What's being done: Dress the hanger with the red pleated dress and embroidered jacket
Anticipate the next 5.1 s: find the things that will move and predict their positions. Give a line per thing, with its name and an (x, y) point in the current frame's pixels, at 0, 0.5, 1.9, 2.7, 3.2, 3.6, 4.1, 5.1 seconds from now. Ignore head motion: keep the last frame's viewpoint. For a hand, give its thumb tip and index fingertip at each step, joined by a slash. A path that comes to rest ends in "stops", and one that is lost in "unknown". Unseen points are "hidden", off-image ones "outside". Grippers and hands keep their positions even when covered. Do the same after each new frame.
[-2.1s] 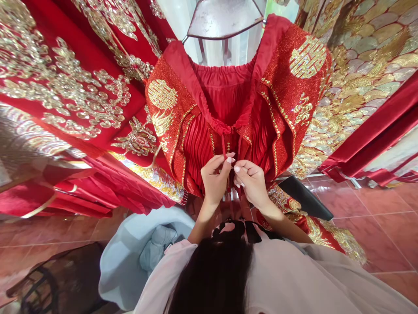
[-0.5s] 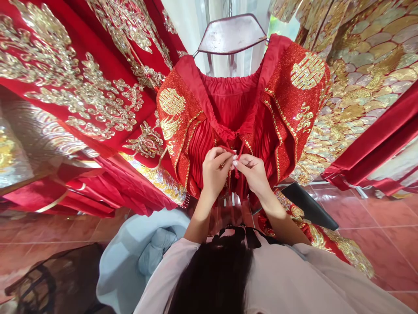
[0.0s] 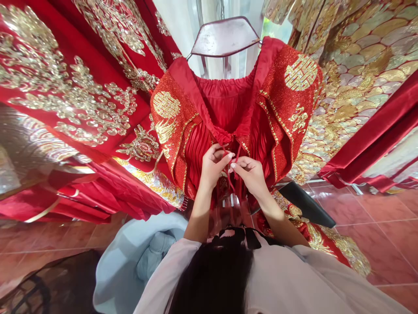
red pleated dress: (232, 133) (229, 133) (230, 133) (232, 144) (231, 145) (229, 143) (225, 144) (229, 144)
left hand: (232, 156)/(225, 149) (210, 161)/(201, 156) (229, 153)/(237, 162) (214, 124)/(206, 120) (226, 117)/(225, 121) (201, 85)/(184, 85) (193, 102)/(193, 103) (222, 98)/(223, 100)
right hand: (230, 164)/(230, 166) (226, 166)/(225, 167) (229, 164)/(232, 163) (265, 125)/(264, 125) (244, 111)/(242, 113) (255, 73)/(252, 70) (240, 111)/(238, 113) (233, 92)/(229, 98)

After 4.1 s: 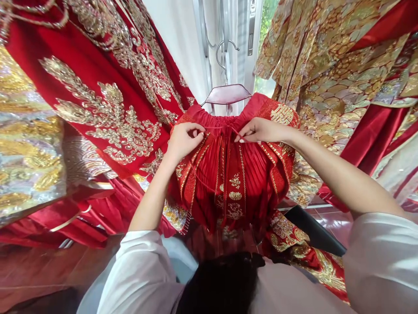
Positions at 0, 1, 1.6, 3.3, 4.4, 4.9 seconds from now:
red pleated dress: (229, 164) (232, 165) (233, 165) (230, 155) (234, 156) (239, 158)
left hand: (205, 133)/(205, 133) (227, 130)/(227, 132) (217, 121)/(216, 126) (192, 112)/(190, 123) (200, 116)/(192, 120) (198, 117)/(188, 120)
right hand: (240, 140)/(239, 141) (234, 126)/(232, 130) (241, 119)/(241, 123) (267, 102)/(281, 109) unknown

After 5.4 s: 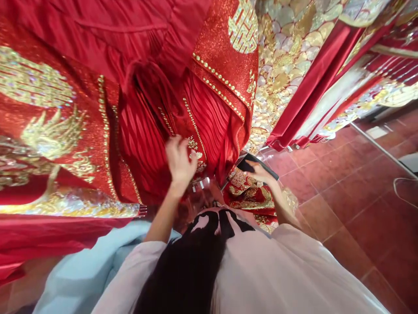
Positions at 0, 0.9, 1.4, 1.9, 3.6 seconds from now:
red jacket with gold embroidery: (255, 196) (244, 185) (117, 271) hidden (103, 153)
left hand: (196, 154)/(195, 142) (219, 180)/(222, 174) (132, 257)/(159, 196) outside/(10, 162) (80, 4)/(96, 38)
right hand: (244, 171)/(243, 163) (223, 194)/(218, 188) (143, 197)/(143, 194) unknown

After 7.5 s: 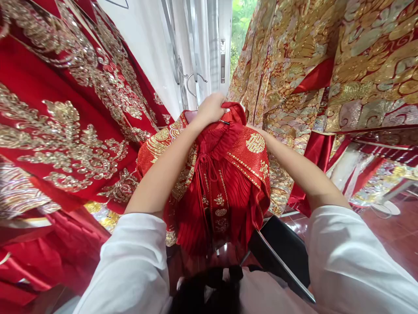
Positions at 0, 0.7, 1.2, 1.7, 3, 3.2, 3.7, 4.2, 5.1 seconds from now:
red pleated dress: (222, 179) (222, 179) (226, 185) (200, 133) stops
red jacket with gold embroidery: (171, 161) (245, 123) (235, 126) (201, 173) (208, 169) (209, 172) (209, 171) (210, 169) (209, 162)
left hand: (226, 113)/(226, 112) (227, 106)/(230, 103) (245, 138)/(252, 128) (220, 170)/(222, 173) (175, 114)/(168, 128) (171, 141)/(169, 145) (166, 139)/(156, 149) (166, 154)/(164, 151) (186, 209)/(187, 201)
right hand: (231, 127)/(229, 125) (292, 91)/(292, 89) (301, 97)/(302, 72) (240, 175)/(233, 154) (220, 108)/(231, 117) (241, 135)/(238, 132) (244, 135)/(243, 131) (254, 144)/(247, 132) (239, 191)/(234, 186)

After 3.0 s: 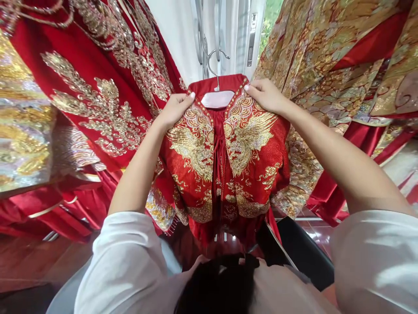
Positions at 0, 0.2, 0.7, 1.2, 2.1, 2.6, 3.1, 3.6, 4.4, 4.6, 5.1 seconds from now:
left hand: (194, 95)/(187, 109) (189, 121)/(187, 126) (184, 120)/(175, 129) (184, 134)/(183, 132) (197, 189)/(199, 182) (216, 184)/(218, 180) (216, 217)/(219, 217) (219, 213)/(218, 212) (217, 214)/(216, 215) (222, 216)/(218, 217) (225, 216)/(220, 210)
right hand: (239, 88)/(250, 100) (259, 119)/(257, 117) (262, 120)/(262, 117) (273, 131)/(267, 119) (250, 180)/(247, 175) (229, 182)/(227, 177) (238, 214)/(233, 210) (228, 213)/(227, 202) (233, 216)/(234, 216) (231, 216)/(234, 216) (229, 218)/(232, 214)

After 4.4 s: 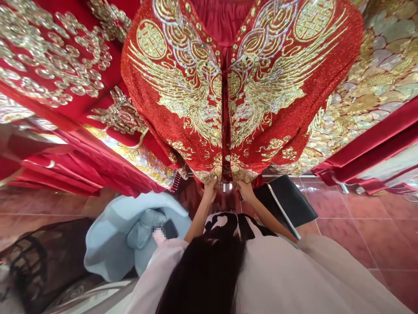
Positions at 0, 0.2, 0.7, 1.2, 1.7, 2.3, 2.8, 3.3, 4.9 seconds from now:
red jacket with gold embroidery: (229, 96) (229, 97) (231, 96) (232, 98) (233, 102) (234, 106) (236, 107) (237, 105) (226, 98)
left hand: (218, 177)/(217, 177) (223, 180)/(219, 179) (226, 180)/(221, 174) (227, 180)/(222, 174) (226, 181)/(220, 175) (224, 185)/(220, 178) (223, 187)/(220, 186) (225, 183)/(222, 184) (226, 174)/(231, 175)
right hand: (235, 179)/(235, 179) (233, 179)/(235, 179) (231, 182)/(234, 177) (230, 182)/(234, 177) (228, 183)/(233, 176) (224, 182)/(228, 176) (221, 189)/(223, 193) (223, 184)/(224, 189) (225, 123)/(224, 123)

